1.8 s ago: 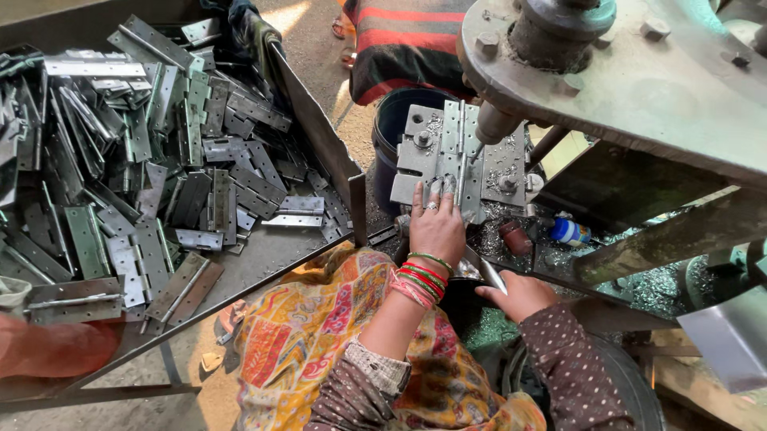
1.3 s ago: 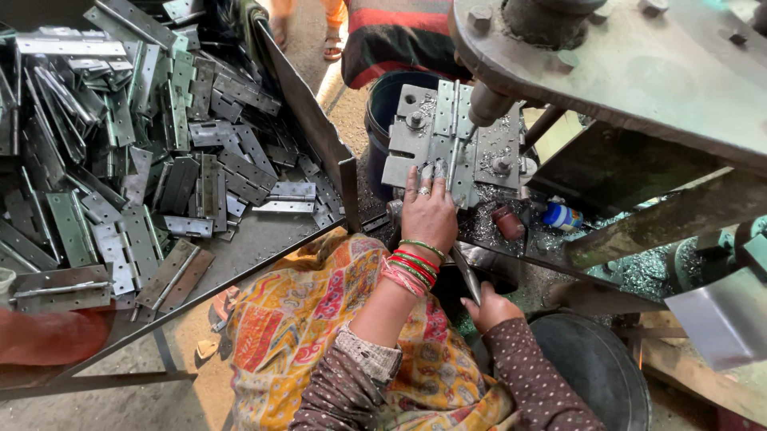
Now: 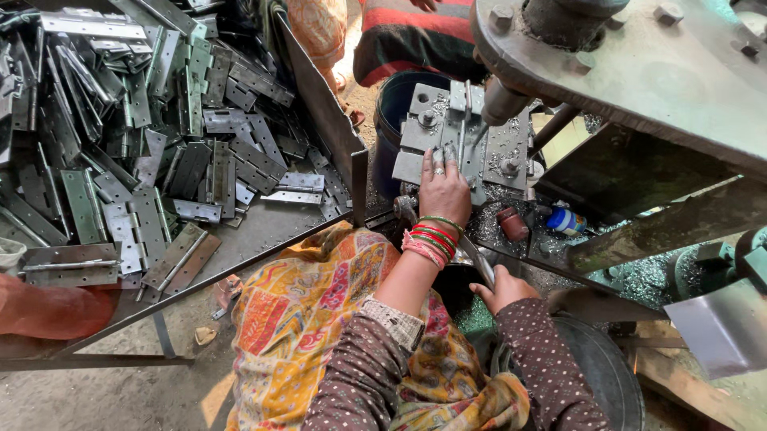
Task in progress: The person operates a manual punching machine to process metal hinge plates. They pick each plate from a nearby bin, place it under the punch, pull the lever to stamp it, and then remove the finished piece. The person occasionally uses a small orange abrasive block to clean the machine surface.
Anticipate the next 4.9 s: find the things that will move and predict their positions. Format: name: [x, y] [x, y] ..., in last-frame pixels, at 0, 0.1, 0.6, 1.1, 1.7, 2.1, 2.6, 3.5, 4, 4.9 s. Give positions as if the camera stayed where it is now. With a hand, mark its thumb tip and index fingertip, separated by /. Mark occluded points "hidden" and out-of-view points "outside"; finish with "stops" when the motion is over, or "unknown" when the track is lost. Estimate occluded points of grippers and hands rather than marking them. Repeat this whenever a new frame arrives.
steel butt hinge: [463, 142] [463, 147] [465, 146] [464, 145] [467, 144] [466, 133] [468, 134] [464, 183] [319, 179] [267, 208]
metal machine lever handle: [482, 266] [473, 272] [484, 265] [474, 266] [475, 270] [475, 268] [478, 270] [480, 261] [501, 261] [501, 261]
left hand: [459, 181]/[451, 169] [458, 180]/[451, 166] [459, 174]/[454, 168] [461, 167]/[456, 165] [459, 168]/[456, 166] [459, 147]/[456, 150] [463, 147]/[461, 142] [455, 208]/[452, 195] [303, 195]/[295, 190] [259, 208]/[236, 216]
right hand: [471, 289]/[498, 283] [467, 295]/[490, 290] [471, 288]/[499, 280] [467, 293]/[492, 285] [466, 294]/[492, 286] [469, 296]/[494, 290] [472, 290]/[494, 278] [490, 275]/[505, 263] [417, 242]/[428, 215] [315, 92]/[334, 40]

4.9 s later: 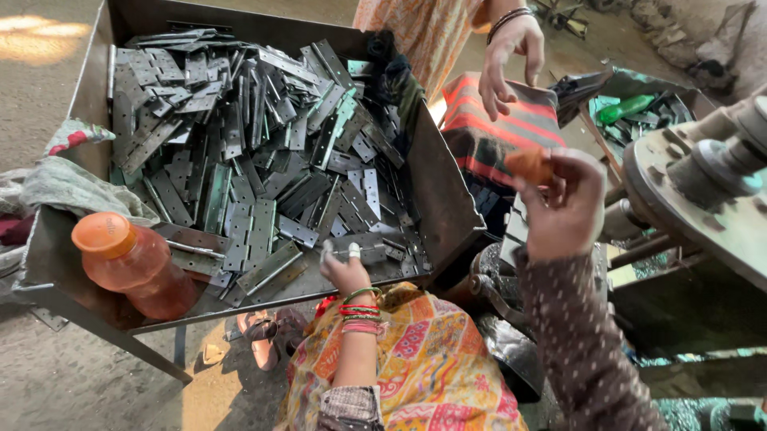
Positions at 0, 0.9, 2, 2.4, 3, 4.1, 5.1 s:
metal machine lever handle: [572, 364] [572, 364] [572, 364] [572, 364] [572, 364] [578, 350] [578, 347]
small orange abrasive block: [530, 166] [600, 417] [598, 402] [587, 391] [577, 345] [545, 245] [548, 238]
left hand: [354, 247]/[329, 247] [580, 422]/[599, 378] [568, 424]/[597, 383] [556, 402]/[590, 371] [569, 357]/[578, 320] [536, 249]/[541, 237] [543, 246]/[544, 240]
right hand: [515, 185]/[558, 160] outside [590, 420]/[599, 389] [573, 408]/[577, 382] [587, 393]/[595, 362] [597, 358]/[597, 355] [592, 357]/[592, 356]

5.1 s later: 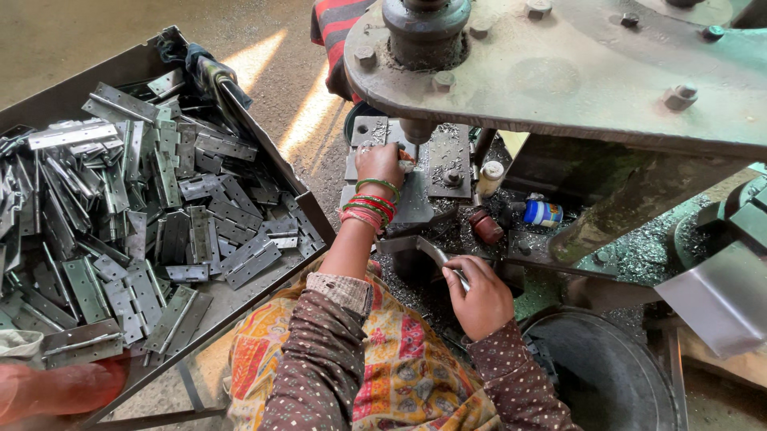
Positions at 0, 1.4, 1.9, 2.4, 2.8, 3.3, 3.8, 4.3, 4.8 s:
metal machine lever handle: [443, 261] [443, 260] [445, 264] [439, 265] [424, 289] hidden hidden hidden hidden
small orange abrasive block: [403, 154] [404, 155] [400, 166] [385, 245] [387, 273] [416, 280] [430, 277] [419, 284] [402, 298]
left hand: [402, 165]/[401, 158] [399, 163]/[402, 155] [400, 172]/[399, 156] [370, 261]/[371, 232] [371, 281]/[374, 260] [381, 304]/[359, 262] [376, 307]/[369, 266] [370, 298]/[370, 262] [376, 316]/[373, 268]
right hand: [446, 269]/[451, 265] [445, 267]/[449, 263] [445, 269]/[450, 265] [436, 270]/[442, 262] [405, 306]/[428, 260] [428, 306]/[424, 257] [455, 282]/[427, 264] [442, 295]/[432, 275] [412, 317]/[422, 290]

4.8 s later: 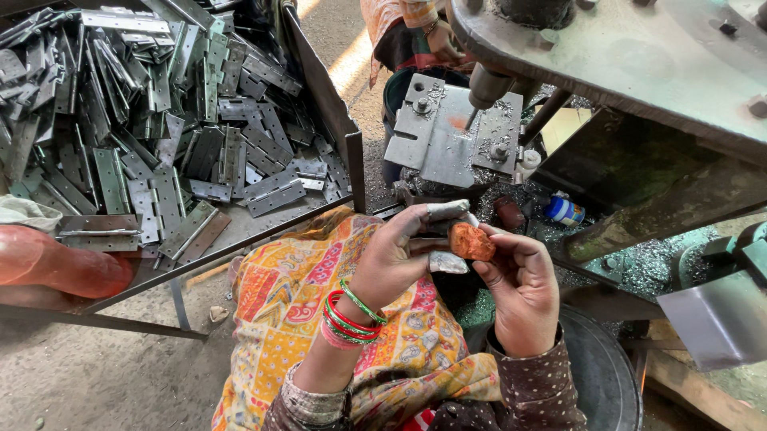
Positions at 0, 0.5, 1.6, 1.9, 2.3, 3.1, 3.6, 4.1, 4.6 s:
small orange abrasive block: [472, 242] [464, 239] [468, 236] [469, 209] [464, 145] [470, 125] stops
left hand: [441, 254]/[453, 206] [443, 253]/[456, 211] [435, 255]/[449, 211] [457, 229]/[462, 187] [461, 160]/[460, 131] [452, 132]/[460, 120] [455, 134]/[458, 121] stops
right hand: [476, 263]/[494, 239] [485, 265]/[517, 230] [479, 251]/[490, 223] [494, 227]/[502, 199] [504, 220]/[508, 207] [506, 220]/[512, 210] [503, 223]/[507, 211] stops

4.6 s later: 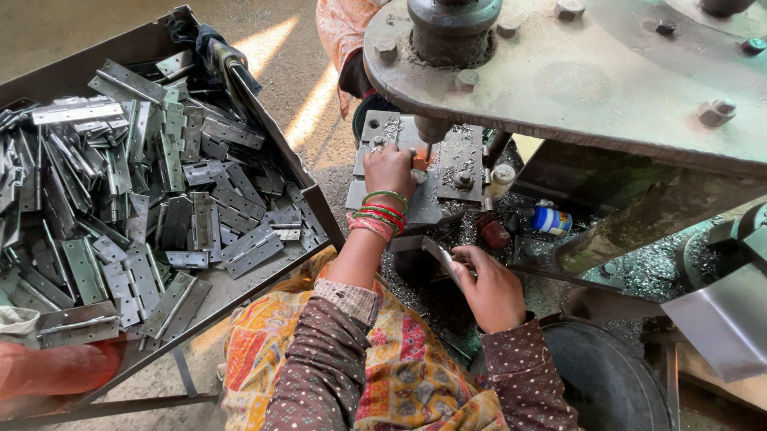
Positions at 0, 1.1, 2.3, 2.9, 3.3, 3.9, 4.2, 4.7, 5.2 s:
metal machine lever handle: [446, 263] [444, 263] [443, 263] [443, 264] [443, 270] [444, 269] [442, 274] [434, 281] [448, 277]
small orange abrasive block: [421, 158] [419, 161] [419, 159] [346, 100] [341, 92] hidden hidden hidden hidden
left hand: [410, 173]/[409, 160] [406, 171]/[409, 161] [408, 171]/[409, 162] [356, 110]/[338, 96] [352, 101]/[329, 89] [356, 89]/[340, 93] [332, 109]/[313, 103] [205, 268]/[180, 263] [247, 269]/[216, 246]
right hand: [456, 263]/[458, 250] [454, 263]/[456, 251] [453, 263]/[456, 251] [455, 263]/[457, 254] [455, 268]/[456, 260] [453, 264]/[455, 258] [449, 266]/[451, 259] [444, 268]/[448, 263] [453, 264]/[456, 261]

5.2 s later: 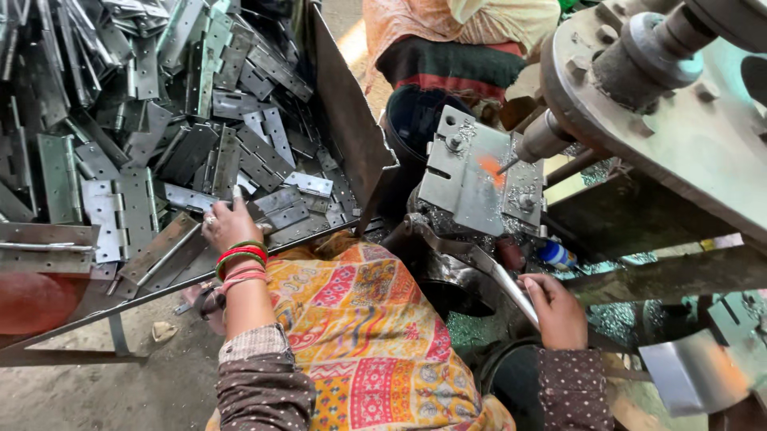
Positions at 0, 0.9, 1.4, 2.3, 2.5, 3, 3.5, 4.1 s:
steel butt hinge: [273, 212] [351, 213] [486, 193] [479, 199] [481, 199] [482, 199] [481, 201] [500, 211]
metal machine lever handle: [514, 291] [520, 295] [520, 292] [492, 285] [490, 286] [487, 286] stops
left hand: [263, 227]/[236, 192] [382, 220]/[385, 210] [498, 238]/[504, 219] [479, 233]/[471, 215] [479, 233]/[471, 218] [475, 237]/[474, 219] [476, 231]/[476, 217] [511, 236]/[506, 228]
right hand: [528, 281]/[523, 278] [543, 283]/[529, 280] [540, 284]/[528, 280] [488, 314]/[512, 304] [487, 314]/[510, 305] [480, 315]/[505, 306] [473, 321]/[493, 317] [478, 315]/[500, 313]

